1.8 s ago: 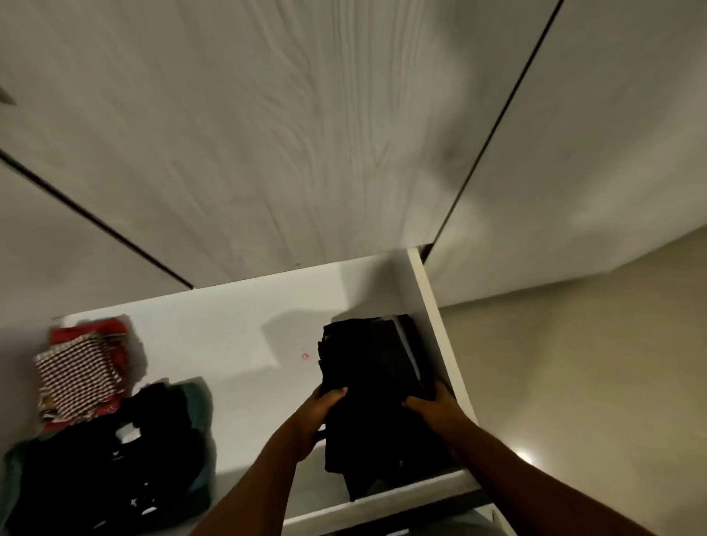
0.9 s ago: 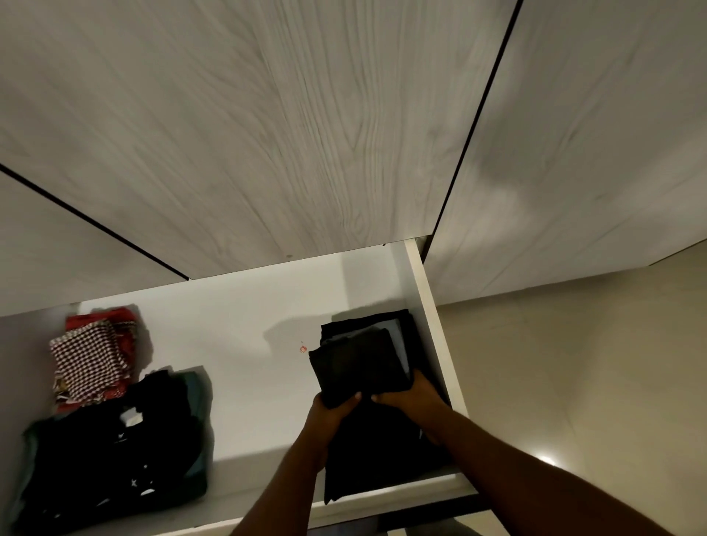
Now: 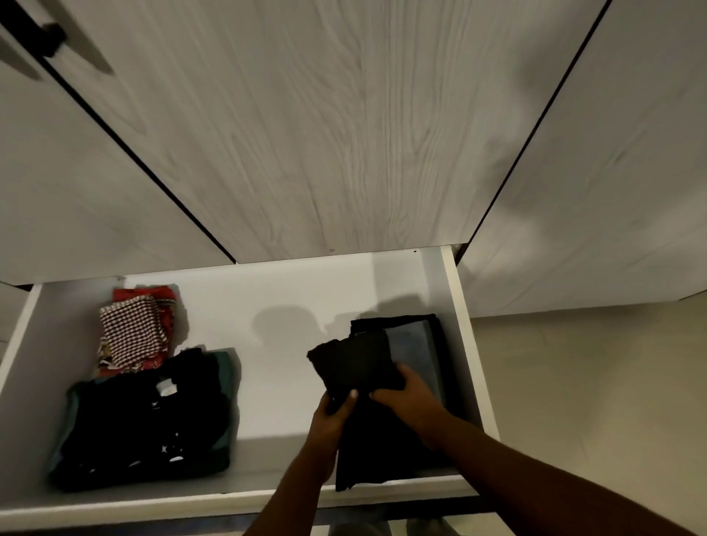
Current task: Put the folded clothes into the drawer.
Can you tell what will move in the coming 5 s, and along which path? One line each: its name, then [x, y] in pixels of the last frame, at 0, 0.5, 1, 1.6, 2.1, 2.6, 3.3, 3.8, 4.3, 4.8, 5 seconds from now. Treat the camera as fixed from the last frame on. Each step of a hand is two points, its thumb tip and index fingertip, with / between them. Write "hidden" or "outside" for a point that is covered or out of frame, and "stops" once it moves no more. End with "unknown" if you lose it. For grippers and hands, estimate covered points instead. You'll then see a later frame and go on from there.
folded dark olive garment: [362, 400] [268, 404] [283, 408] [267, 411] stops
left hand: [352, 395]/[349, 387] [254, 397]/[254, 395] [260, 421]/[234, 412] outside outside outside outside outside unknown
right hand: [367, 395]/[372, 371] [285, 388]/[286, 384] [292, 416]/[310, 391] outside/[160, 501] unknown

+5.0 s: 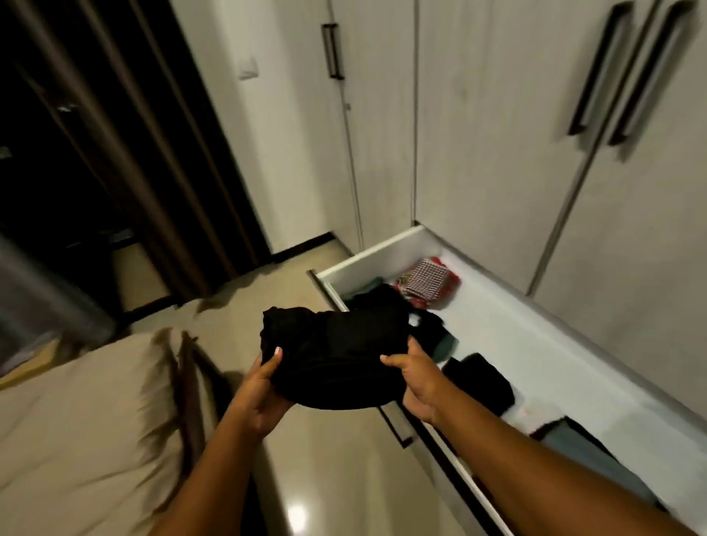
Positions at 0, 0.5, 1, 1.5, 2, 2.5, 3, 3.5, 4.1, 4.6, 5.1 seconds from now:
folded black rectangular garment: [335, 357] [474, 349] [485, 337] [480, 325] stops
left hand: [290, 349]/[296, 338] [437, 316]/[443, 312] [455, 304]/[456, 300] [443, 320]/[436, 310] [328, 364]/[300, 341] outside outside outside outside outside outside
right hand: [386, 362]/[389, 334] [516, 365]/[519, 355] [509, 349]/[517, 348] [493, 334]/[509, 333] [348, 360]/[365, 335] outside outside outside outside outside outside

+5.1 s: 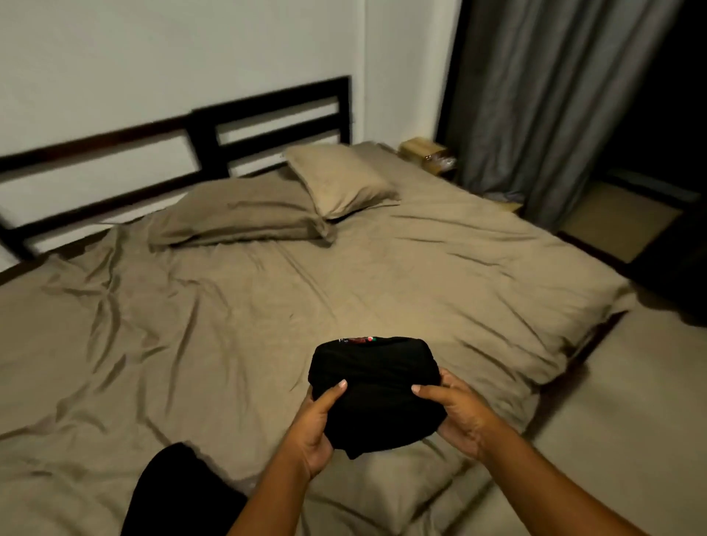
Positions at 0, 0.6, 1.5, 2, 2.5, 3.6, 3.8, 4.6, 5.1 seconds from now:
folded black garment with red and white print: [376, 395] outside outside hidden hidden hidden hidden hidden hidden
folded black rounded garment: [179, 497] [179, 497] [179, 497] [179, 497] [179, 497] [179, 497] [179, 497] [194, 527] outside
left hand: [350, 387]/[345, 372] outside outside outside outside outside/[529, 469] [373, 521]/[334, 470] [187, 494]/[146, 497] [188, 494]/[203, 504]
right hand: [412, 397]/[407, 375] outside unknown

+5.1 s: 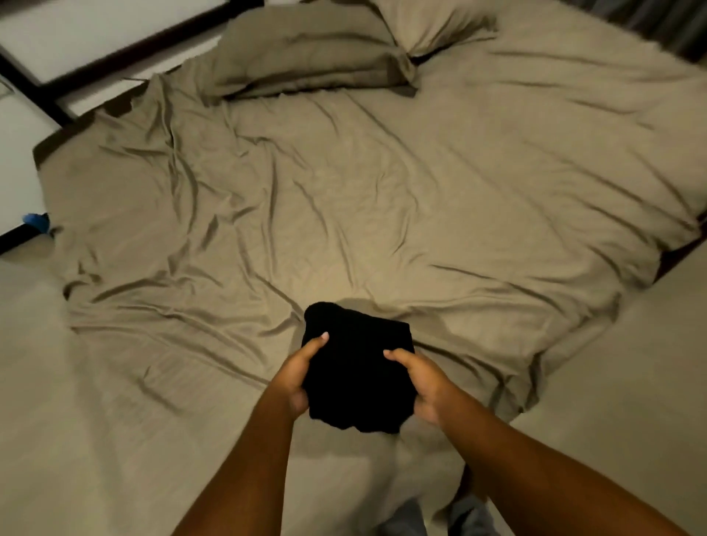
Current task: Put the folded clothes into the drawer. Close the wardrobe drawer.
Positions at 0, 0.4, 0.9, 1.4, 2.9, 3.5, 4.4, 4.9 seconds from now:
folded black rounded garment: [358, 368] [518, 331] outside outside outside outside stops
left hand: [339, 334]/[348, 344] [498, 276]/[507, 293] outside outside outside outside outside outside
right hand: [388, 353]/[383, 347] [592, 310]/[559, 309] outside outside outside unknown

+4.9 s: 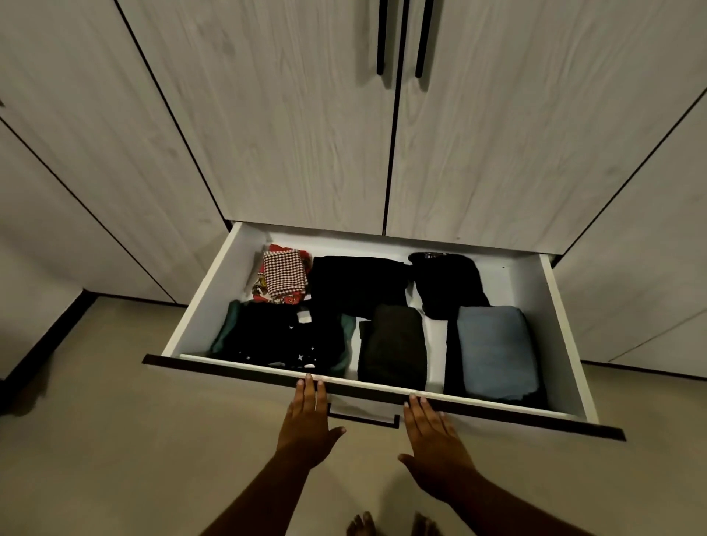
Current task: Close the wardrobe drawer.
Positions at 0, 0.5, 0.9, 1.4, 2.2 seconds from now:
white wardrobe drawer: [381, 332] [384, 317] [387, 301] [388, 291] [378, 275]
left hand: [346, 423]/[316, 378] [348, 386]/[324, 344] [353, 329]/[325, 308] [322, 266]/[333, 279] [318, 216]/[347, 231]
right hand: [396, 452]/[407, 399] [401, 406]/[409, 362] [408, 349]/[415, 318] [451, 295]/[441, 295] [475, 237]/[448, 247]

